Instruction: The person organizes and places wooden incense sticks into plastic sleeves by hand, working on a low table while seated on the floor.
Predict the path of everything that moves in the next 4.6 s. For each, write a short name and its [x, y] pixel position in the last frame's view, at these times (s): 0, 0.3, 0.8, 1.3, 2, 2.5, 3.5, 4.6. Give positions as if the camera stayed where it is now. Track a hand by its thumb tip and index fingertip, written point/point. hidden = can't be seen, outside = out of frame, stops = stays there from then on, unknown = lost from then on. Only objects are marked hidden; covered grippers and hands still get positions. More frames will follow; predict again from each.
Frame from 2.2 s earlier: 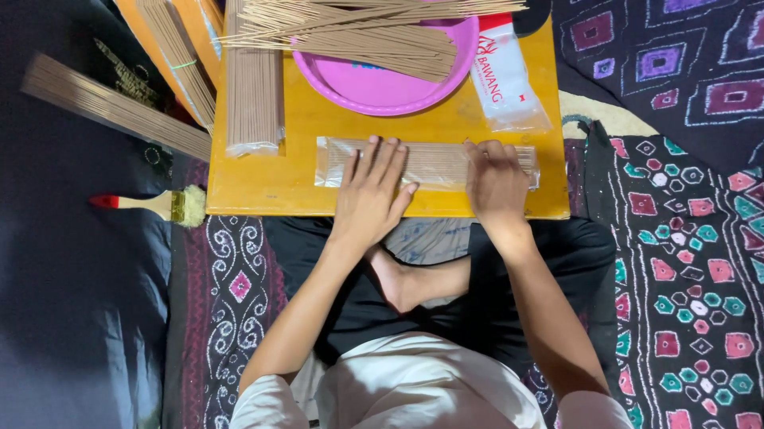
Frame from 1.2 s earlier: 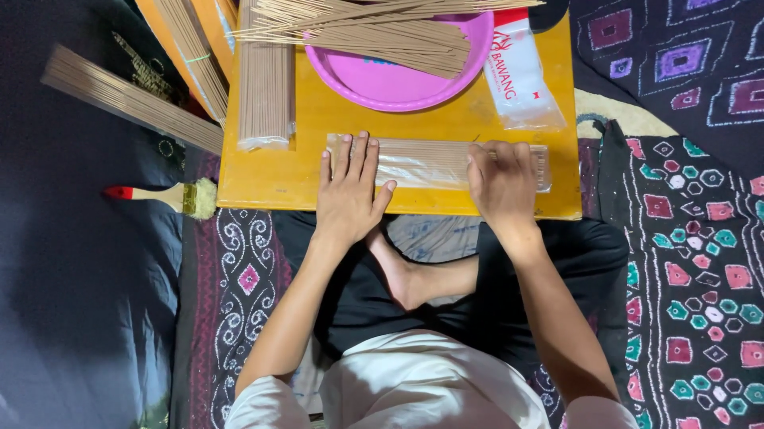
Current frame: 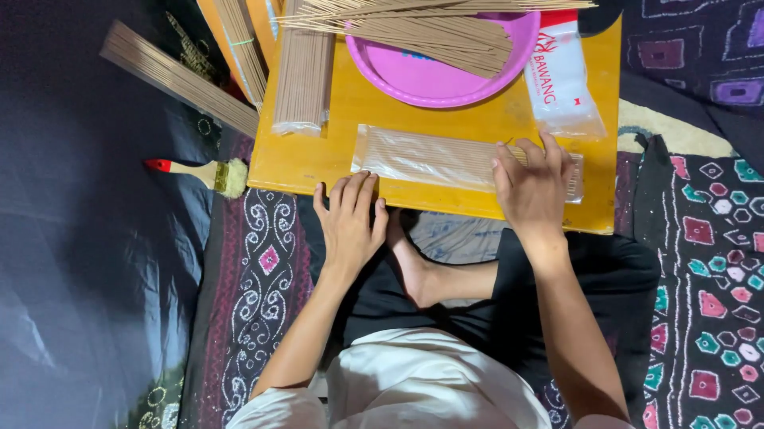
right hand: [495, 163]/[496, 152] [496, 163]/[498, 151] [498, 162]/[501, 152] [497, 163]/[502, 152] [497, 162]/[501, 152] [497, 164]/[502, 152] [482, 173]/[496, 154] [500, 194]/[489, 156]

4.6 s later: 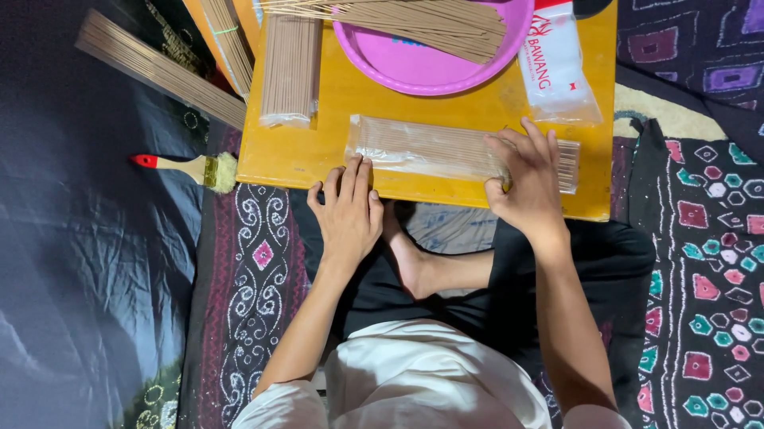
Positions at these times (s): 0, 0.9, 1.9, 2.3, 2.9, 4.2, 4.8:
left hand: [374, 190]/[370, 159] [386, 187]/[380, 163] [469, 174]/[447, 132] stops
right hand: [495, 179]/[484, 139] [472, 176]/[486, 151] [604, 157]/[595, 132] [611, 157]/[601, 133] [610, 153]/[608, 134] [620, 162]/[626, 135] [617, 147]/[626, 121]

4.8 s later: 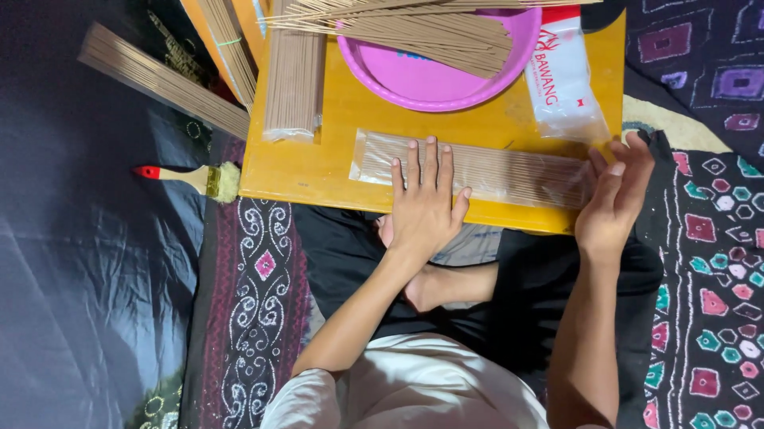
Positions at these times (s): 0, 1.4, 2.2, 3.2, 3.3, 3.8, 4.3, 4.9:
single wooden incense stick: hidden hidden hidden outside [465, 5] [422, 164] [450, 201] [461, 204]
left hand: [468, 192]/[444, 147] [440, 71]/[427, 78] [405, 23]/[414, 22] [402, 22]/[422, 2] [417, 28]/[436, 6] [440, 175]/[441, 165] [485, 209]/[485, 205] [491, 210]/[499, 213]
right hand: [618, 162]/[625, 137] [493, 63]/[493, 87] [472, 33]/[463, 39] [552, 6]/outside [608, 27]/[606, 4] [503, 204]/[489, 187] [500, 210]/[495, 200] [518, 215]/[512, 203]

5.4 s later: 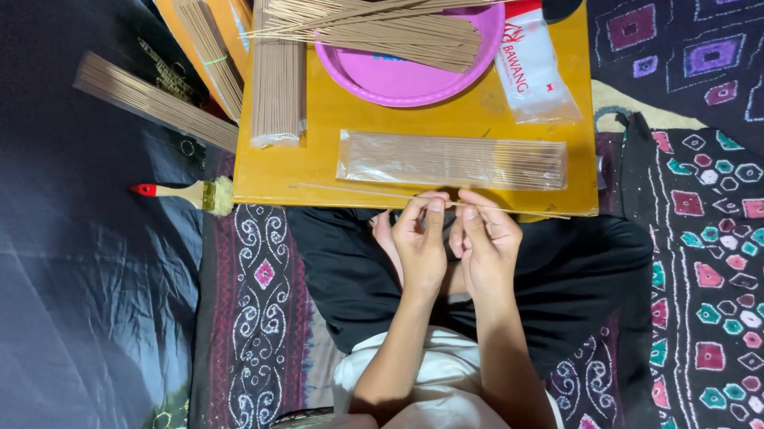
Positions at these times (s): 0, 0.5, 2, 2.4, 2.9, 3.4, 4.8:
single wooden incense stick: [430, 200] [457, 199] [502, 199] [511, 201] [516, 200] [540, 202] [722, 226]
left hand: [441, 200]/[449, 202] [432, 196]/[444, 205] [430, 191]/[435, 188] [423, 194]/[431, 188] [403, 193]/[414, 189] [409, 199]/[430, 196] [466, 195]/[471, 185]
right hand: [469, 207]/[463, 193] [497, 199]/[482, 193] [495, 202]/[488, 190] [503, 201]/[492, 195] [520, 199]/[508, 194] [505, 201]/[496, 195] [745, 223]/[721, 223]

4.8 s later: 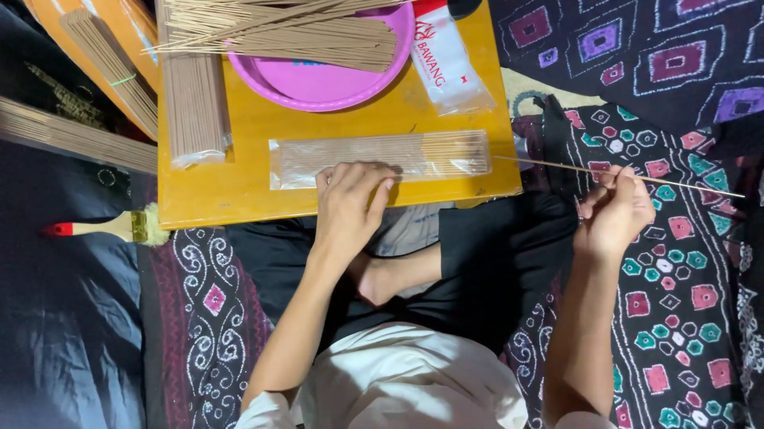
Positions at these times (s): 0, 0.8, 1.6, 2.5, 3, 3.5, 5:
single wooden incense stick: [616, 175] [574, 146] [575, 138] [550, 181] [548, 185] [540, 185] [488, 180]
left hand: [389, 185]/[393, 174] [390, 179]/[395, 169] [393, 179]/[395, 171] [410, 193]/[409, 179] [416, 196]/[424, 179] stops
right hand: [633, 170]/[615, 173] [588, 142]/[577, 144] [580, 133]/[565, 140] [553, 176]/[542, 177] [547, 180]/[537, 182] [539, 181]/[528, 182] [535, 176]/[521, 176]

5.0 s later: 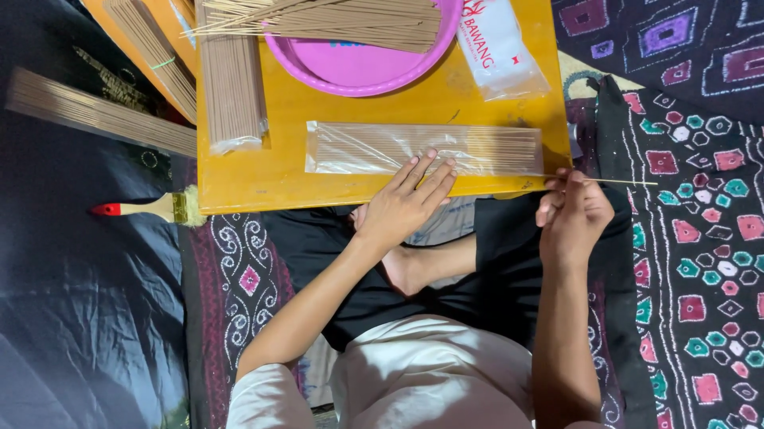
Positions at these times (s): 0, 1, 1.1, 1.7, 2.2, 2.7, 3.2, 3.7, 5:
single wooden incense stick: [525, 175] [514, 173] [511, 174] [498, 170] [498, 173] [492, 173] [488, 174] stops
left hand: [452, 190]/[453, 170] [451, 193]/[450, 170] [451, 193]/[451, 170] [450, 194]/[451, 169] [451, 195]/[450, 168] [452, 195]/[449, 169] [451, 197]/[450, 169] [445, 192]/[449, 169] [434, 184]/[451, 169]

